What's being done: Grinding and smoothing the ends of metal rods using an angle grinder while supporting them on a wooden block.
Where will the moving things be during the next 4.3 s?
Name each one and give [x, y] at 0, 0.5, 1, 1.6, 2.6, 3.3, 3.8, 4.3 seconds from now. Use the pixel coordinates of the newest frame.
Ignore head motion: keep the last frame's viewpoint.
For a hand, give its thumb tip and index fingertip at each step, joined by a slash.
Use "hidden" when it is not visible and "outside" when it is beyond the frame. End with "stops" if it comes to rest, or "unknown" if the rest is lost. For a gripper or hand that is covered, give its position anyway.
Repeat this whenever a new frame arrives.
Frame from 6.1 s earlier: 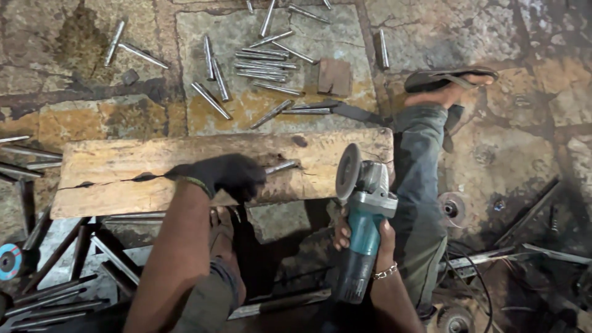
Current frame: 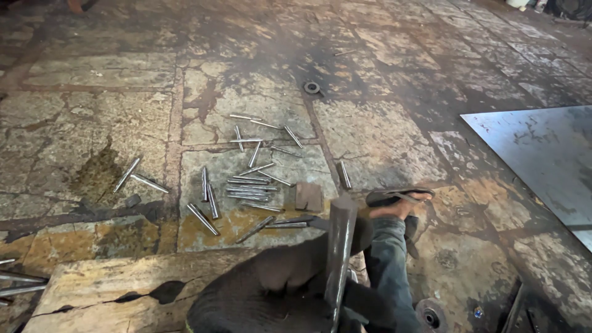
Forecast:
teal angle grinder: hidden hidden [352, 319] [334, 302] [306, 277] [304, 280] [304, 278] [300, 270]
short steel rod: hidden hidden [307, 195] [260, 263] [256, 254] [260, 244] [256, 251] hidden

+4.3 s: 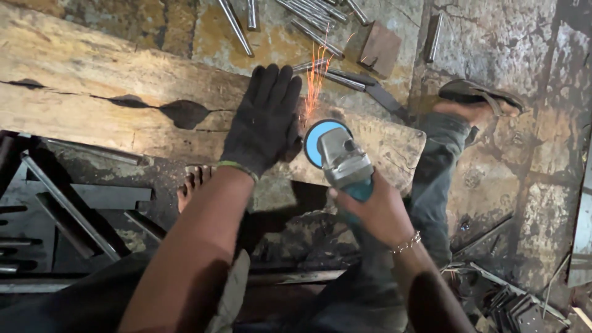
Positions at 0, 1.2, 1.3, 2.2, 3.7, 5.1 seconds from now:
teal angle grinder: [353, 185] [351, 198] [346, 202] [359, 180] [348, 203] [355, 193]
left hand: [292, 119]/[295, 77] [298, 109]/[304, 62] [301, 111]/[306, 62] [289, 102]/[283, 71] [293, 110]/[303, 68] [296, 109]/[299, 62]
right hand: [333, 194]/[354, 172] [331, 212]/[361, 190] [328, 216]/[353, 195] [338, 184]/[351, 171] [328, 214]/[352, 189] [337, 202]/[356, 179]

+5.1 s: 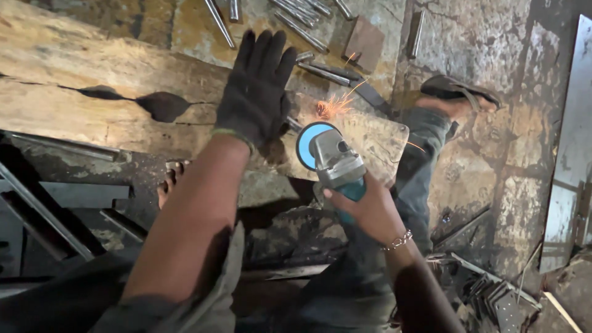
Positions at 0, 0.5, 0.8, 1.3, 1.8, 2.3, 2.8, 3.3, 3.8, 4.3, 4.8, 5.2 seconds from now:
teal angle grinder: [346, 185] [357, 178] [371, 180] [363, 181] [348, 190] [349, 192] [345, 177] [338, 196] [349, 188] [341, 193] [348, 202] [360, 177]
short steel rod: [292, 122] [299, 133] [308, 124] [302, 138] [294, 128] [294, 130] [286, 139] [296, 125] [289, 140] [303, 122] [312, 125] [299, 129]
left hand: [285, 98]/[289, 47] [291, 127]/[297, 76] [290, 102]/[277, 67] [293, 107]/[293, 63] [286, 102]/[293, 54] [288, 104]/[294, 59] [280, 113]/[287, 66] [296, 96]/[305, 51] [281, 120]/[293, 85] [304, 96]/[311, 50] [305, 100]/[317, 57] [292, 92]/[289, 54]
right hand: [328, 194]/[346, 171] [337, 182]/[354, 163] [352, 181]/[366, 164] [345, 183]/[354, 168] [327, 198]/[350, 172] [335, 197]/[344, 185] [325, 181]/[342, 165] [323, 208]/[343, 186] [338, 186]/[343, 174] [329, 205]/[342, 173] [330, 215]/[347, 189] [341, 181]/[350, 163]

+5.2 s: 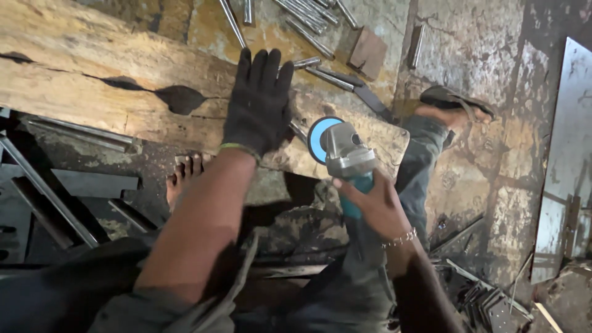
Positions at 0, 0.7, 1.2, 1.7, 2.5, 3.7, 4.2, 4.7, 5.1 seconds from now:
teal angle grinder: [354, 178] [339, 190] [350, 196] [354, 181] [350, 188] [352, 177] [354, 179] [360, 183] [359, 184]
short steel rod: [296, 130] [303, 119] [300, 126] [301, 140] [301, 130] [290, 133] [288, 135] [295, 133] [294, 129]
left hand: [290, 94]/[287, 58] [301, 92]/[309, 46] [298, 104]/[310, 58] [298, 114]/[297, 76] [295, 110]/[307, 74] [284, 111]/[298, 74] [291, 123]/[297, 90] [288, 114]/[277, 91] [285, 89]/[266, 51]
right hand: [336, 182]/[345, 165] [324, 201]/[342, 178] [333, 206]/[348, 189] [338, 187]/[346, 177] [334, 191]/[344, 179] [339, 176]/[345, 167] [341, 182]/[345, 176] [347, 184]/[354, 178] [344, 186]/[353, 177]

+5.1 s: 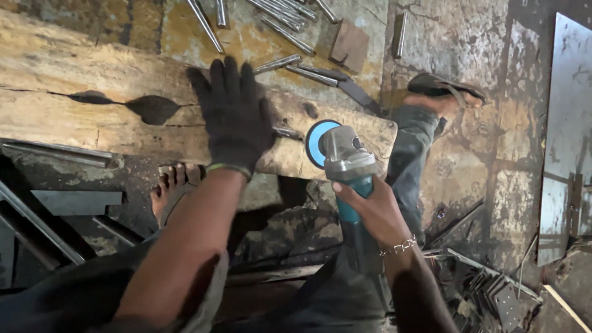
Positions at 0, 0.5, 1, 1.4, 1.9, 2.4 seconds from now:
teal angle grinder: [352, 183] [342, 174] [340, 177] [338, 179] [336, 199] [342, 191]
short steel rod: [282, 131] [277, 138] [278, 136] [284, 124] [283, 133] [280, 146]
left hand: [271, 91]/[248, 55] [265, 120]/[258, 81] [271, 103]/[268, 54] [291, 81]/[291, 34] [282, 94]/[284, 52] [275, 129]/[278, 85]
right hand: [337, 186]/[347, 176] [327, 178]/[337, 160] [323, 188]/[332, 167] [322, 192]/[337, 161] [319, 217]/[337, 187] [328, 201]/[341, 182]

